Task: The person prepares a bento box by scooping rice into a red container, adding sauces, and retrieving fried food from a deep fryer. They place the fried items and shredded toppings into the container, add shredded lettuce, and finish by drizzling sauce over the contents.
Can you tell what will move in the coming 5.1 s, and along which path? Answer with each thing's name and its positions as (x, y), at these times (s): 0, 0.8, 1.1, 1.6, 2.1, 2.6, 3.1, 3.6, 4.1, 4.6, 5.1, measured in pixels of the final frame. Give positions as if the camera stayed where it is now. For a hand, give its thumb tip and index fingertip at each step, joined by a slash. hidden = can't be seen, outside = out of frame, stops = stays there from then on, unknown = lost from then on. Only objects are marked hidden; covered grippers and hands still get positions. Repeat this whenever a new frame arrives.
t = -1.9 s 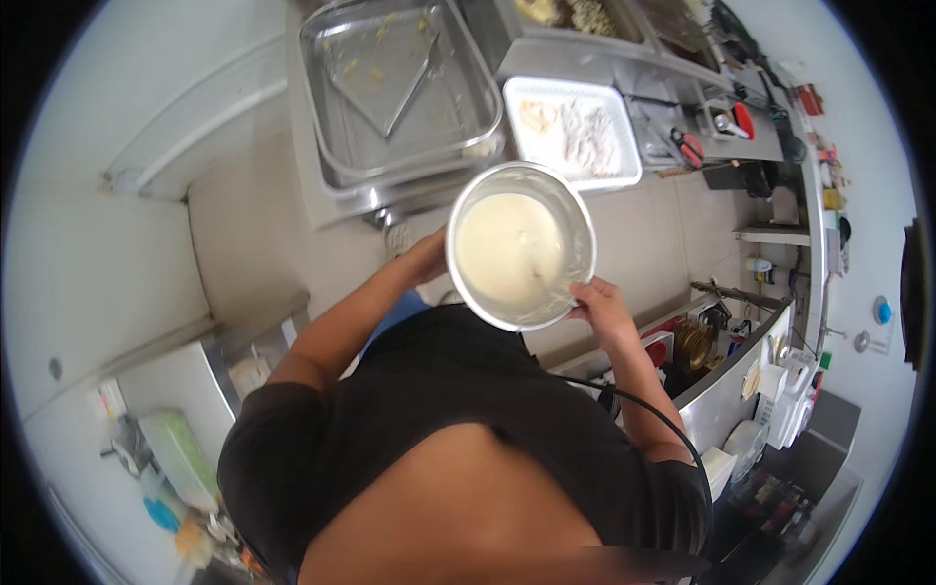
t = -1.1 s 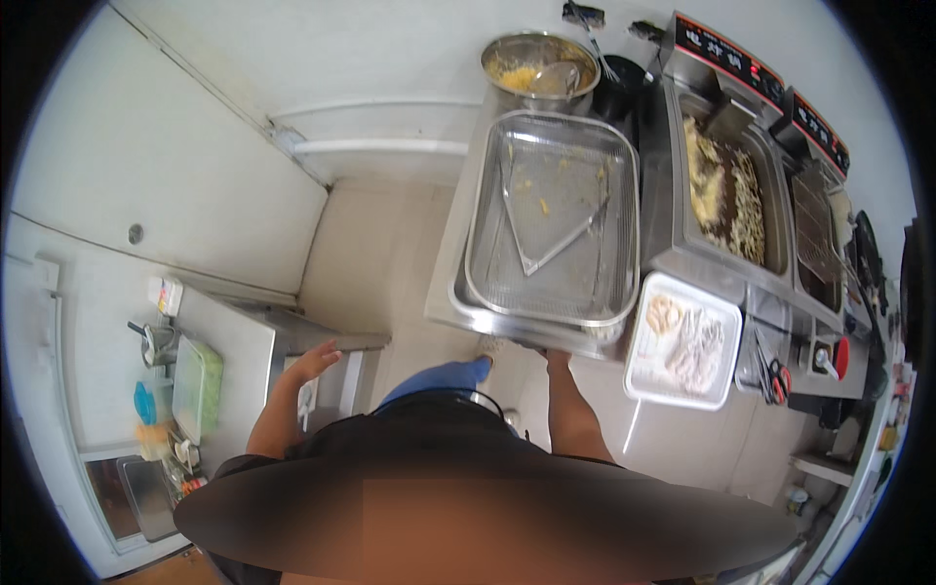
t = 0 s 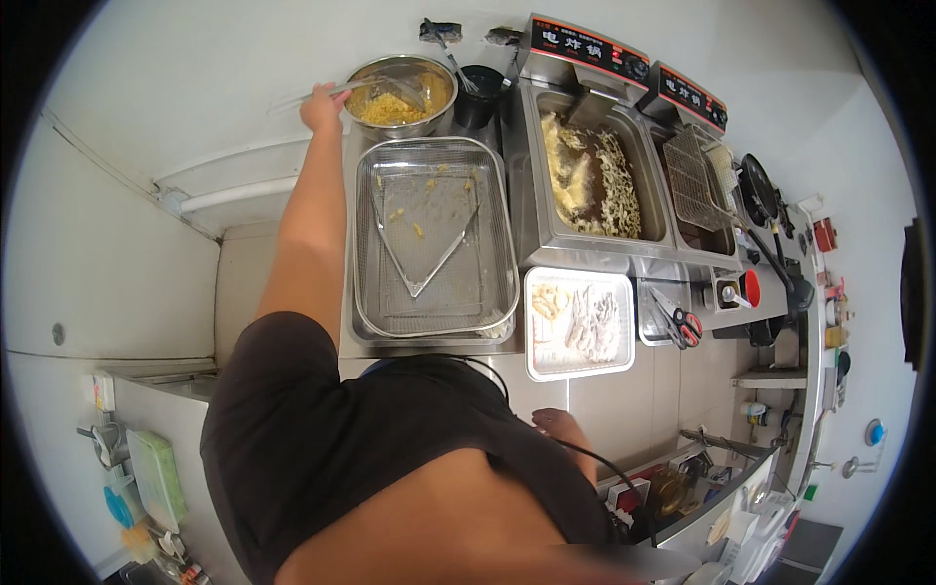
long-handled mesh skimmer: (405, 83) (428, 44) (469, 53) (556, 134) (615, 207) (612, 203) (631, 192) (580, 201) (612, 194) (600, 185) (580, 205)
left hand: (316, 81)/(335, 81) (557, 144)/(596, 133) (583, 157)/(621, 154) (429, 186)/(442, 155) (314, 245)/(315, 223) (314, 237)/(315, 215) (313, 236)/(313, 216) (310, 244)/(311, 221) unknown
right hand: (537, 418)/(533, 415) (601, 171)/(590, 169) (638, 184)/(611, 166) (659, 205)/(656, 186) (723, 223)/(705, 225) (737, 236)/(717, 234) (760, 238)/(741, 233) (709, 231)/(688, 229) (742, 237)/(722, 233) (723, 241)/(710, 231) (690, 249)/(682, 237)

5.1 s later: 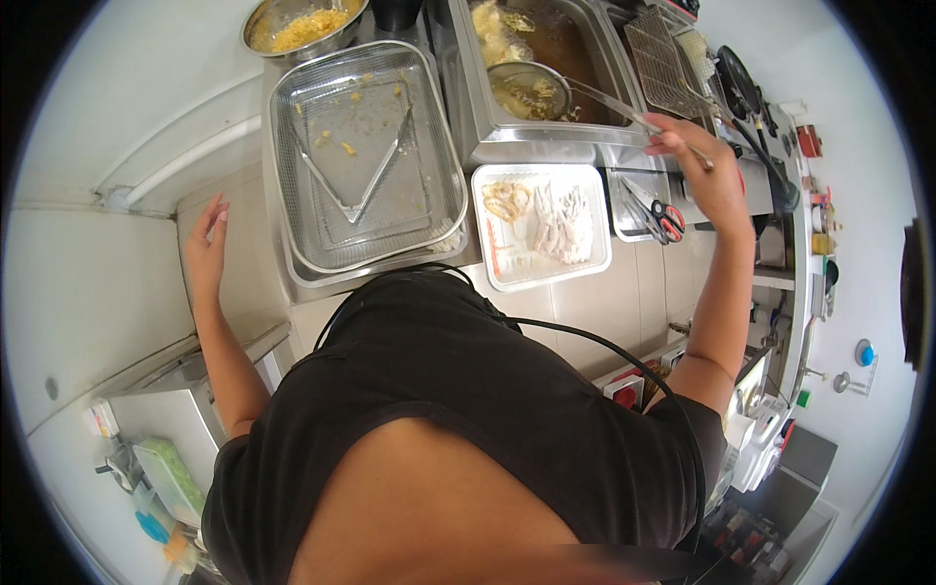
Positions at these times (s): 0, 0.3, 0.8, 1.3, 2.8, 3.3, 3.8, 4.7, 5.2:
long-handled mesh skimmer: (528, 92) (525, 99) (561, 79) (565, 93) (531, 90) (582, 50) (536, 42) (557, 40) (563, 43)
left hand: (222, 213)/(219, 195) (229, 205)/(224, 185) (223, 212)/(219, 192) (222, 211)/(218, 191) (227, 213)/(225, 195) (225, 213)/(221, 192) (218, 235)/(212, 218) (228, 229)/(223, 211) (217, 250)/(211, 232)
right hand: (667, 134)/(655, 121) (664, 117)/(645, 116) (725, 130)/(701, 126) (704, 128)/(682, 125) (686, 128)/(662, 122) (721, 115)/(700, 103) (662, 76)/(643, 70) (691, 129)/(674, 116) (693, 126)/(679, 116)

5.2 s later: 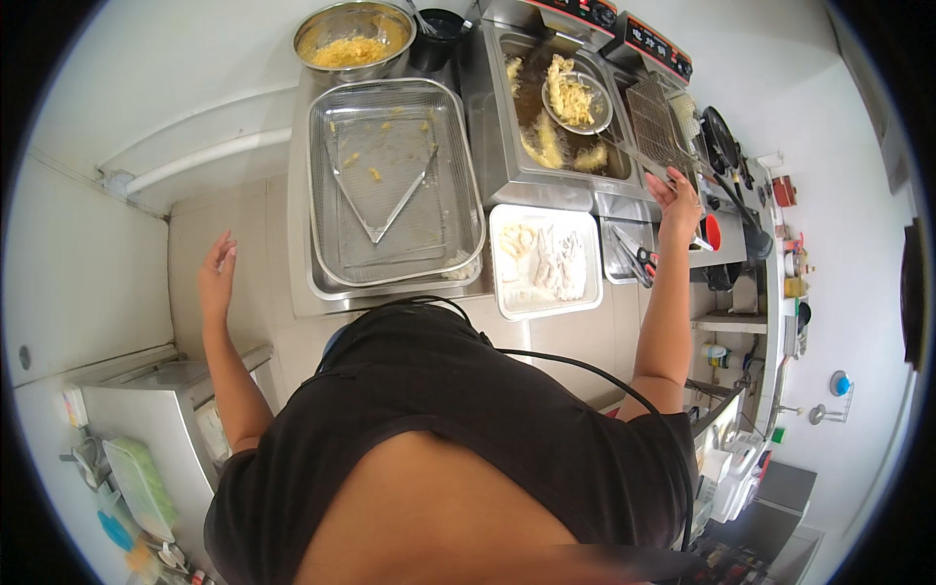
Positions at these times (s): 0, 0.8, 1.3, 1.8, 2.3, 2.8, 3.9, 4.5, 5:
long-handled mesh skimmer: (578, 102) (530, 32) (347, 41) hidden hidden hidden hidden hidden hidden
left hand: (231, 249)/(226, 231) (218, 264)/(213, 248) (225, 312)/(219, 296) (325, 453)/(313, 446) (353, 546)/(351, 544) outside outside outside outside
right hand: (681, 180)/(669, 171) (667, 125)/(648, 114) (414, 69)/(400, 52) (317, 145)/(288, 100) (355, 555)/(351, 538) outside outside outside outside

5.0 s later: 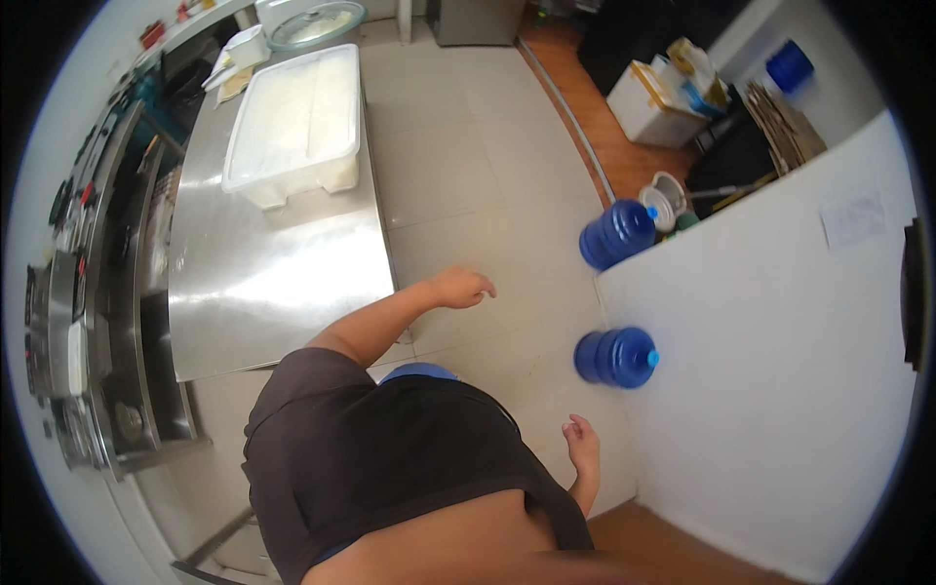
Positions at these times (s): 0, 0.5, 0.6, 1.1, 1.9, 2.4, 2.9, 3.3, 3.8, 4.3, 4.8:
microwave door: hidden outside outside outside outside (329, 6) outside outside stops
left hand: (480, 296)/(492, 295) (511, 247)/(514, 243) (513, 231)/(515, 227) (497, 102)/(497, 101) (405, 28)/(401, 28) outside outside outside outside outside outside
right hand: (567, 427)/(573, 418) (613, 302)/(610, 295) (616, 285)/(613, 280) (579, 147)/(574, 145) (487, 25)/(481, 26) (457, 12)/(453, 15) (439, 4)/(435, 7) (362, 5)/(360, 12) (308, 20)/(310, 22) outside outside

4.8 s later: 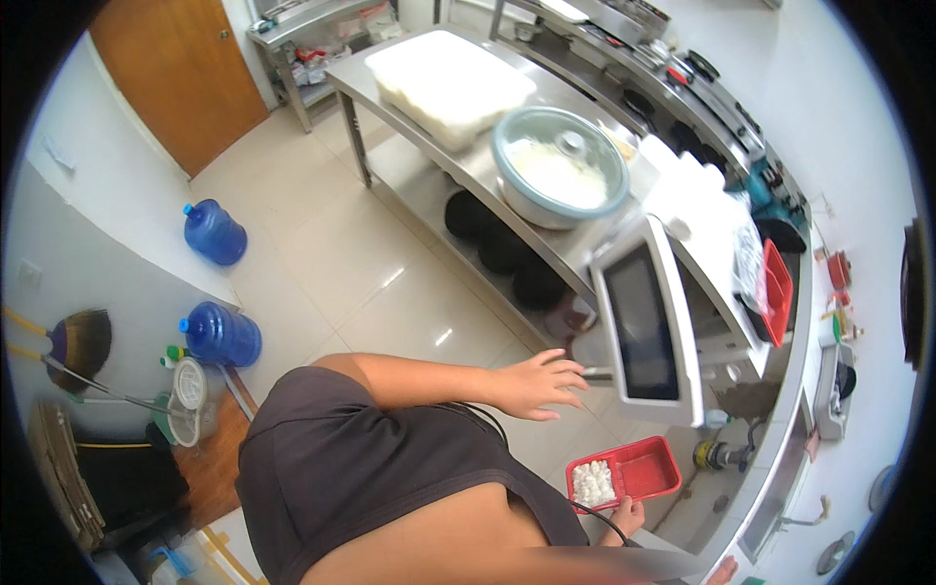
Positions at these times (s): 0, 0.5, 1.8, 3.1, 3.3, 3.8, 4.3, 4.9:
microwave door: (643, 322) (593, 251) hidden hidden hidden hidden hidden hidden
red bento box with rice: (623, 474) (325, 168) (284, 19) outside stops
left hand: (552, 417)/(579, 406) (355, 208)/(389, 228) (282, 47)/(287, 51) (342, 9)/(345, 12) (340, 9)/(341, 14) (339, 17)/(335, 21) (336, 13)/(331, 18) outside
right hand: (628, 495)/(623, 497) (434, 224)/(431, 229) (309, 42)/(308, 51) outside outside outside stops

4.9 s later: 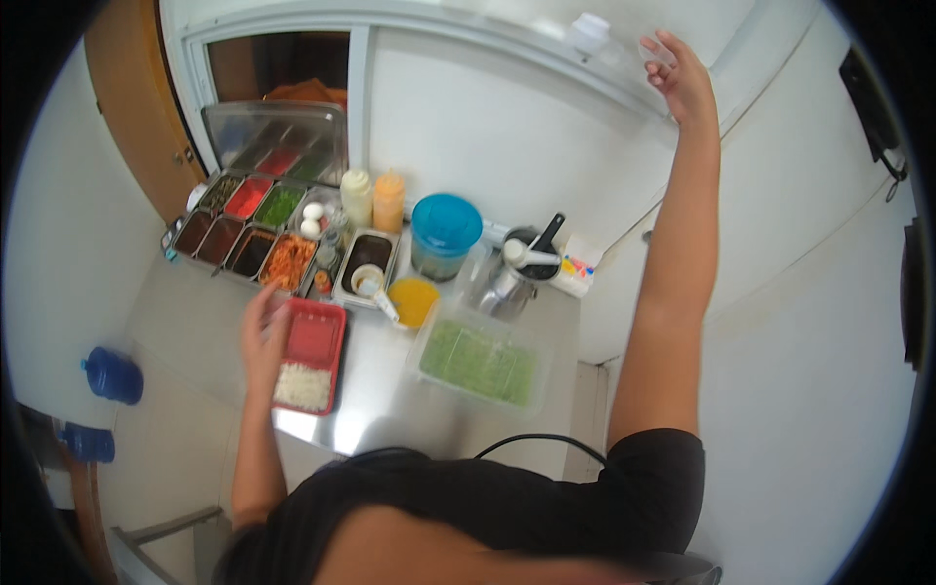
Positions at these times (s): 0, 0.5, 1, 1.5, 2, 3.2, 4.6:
clear sauce cup with hinged lid: (657, 53) (494, 344) (371, 355) (274, 383) (318, 313) (307, 438) (296, 348)
clear sauce cup with hinged lid: hidden hidden hidden hidden hidden (322, 434) (357, 411)
pitcher with blue lid: (445, 237) (445, 237) (445, 237) (459, 234) (470, 209) (440, 239) (440, 239)
left hand: (282, 314)/(275, 289) (401, 288)/(402, 266) (373, 375)/(366, 342) (285, 394)/(269, 369) (328, 323)/(317, 295) (311, 449)/(308, 425) (304, 361)/(294, 333)
right hand: (661, 37)/(648, 35) (511, 336)/(495, 326) (412, 351)/(406, 351) (510, 227)/(501, 234) (537, 201)/(521, 206) (358, 450)/(345, 433) (393, 285)/(400, 278)

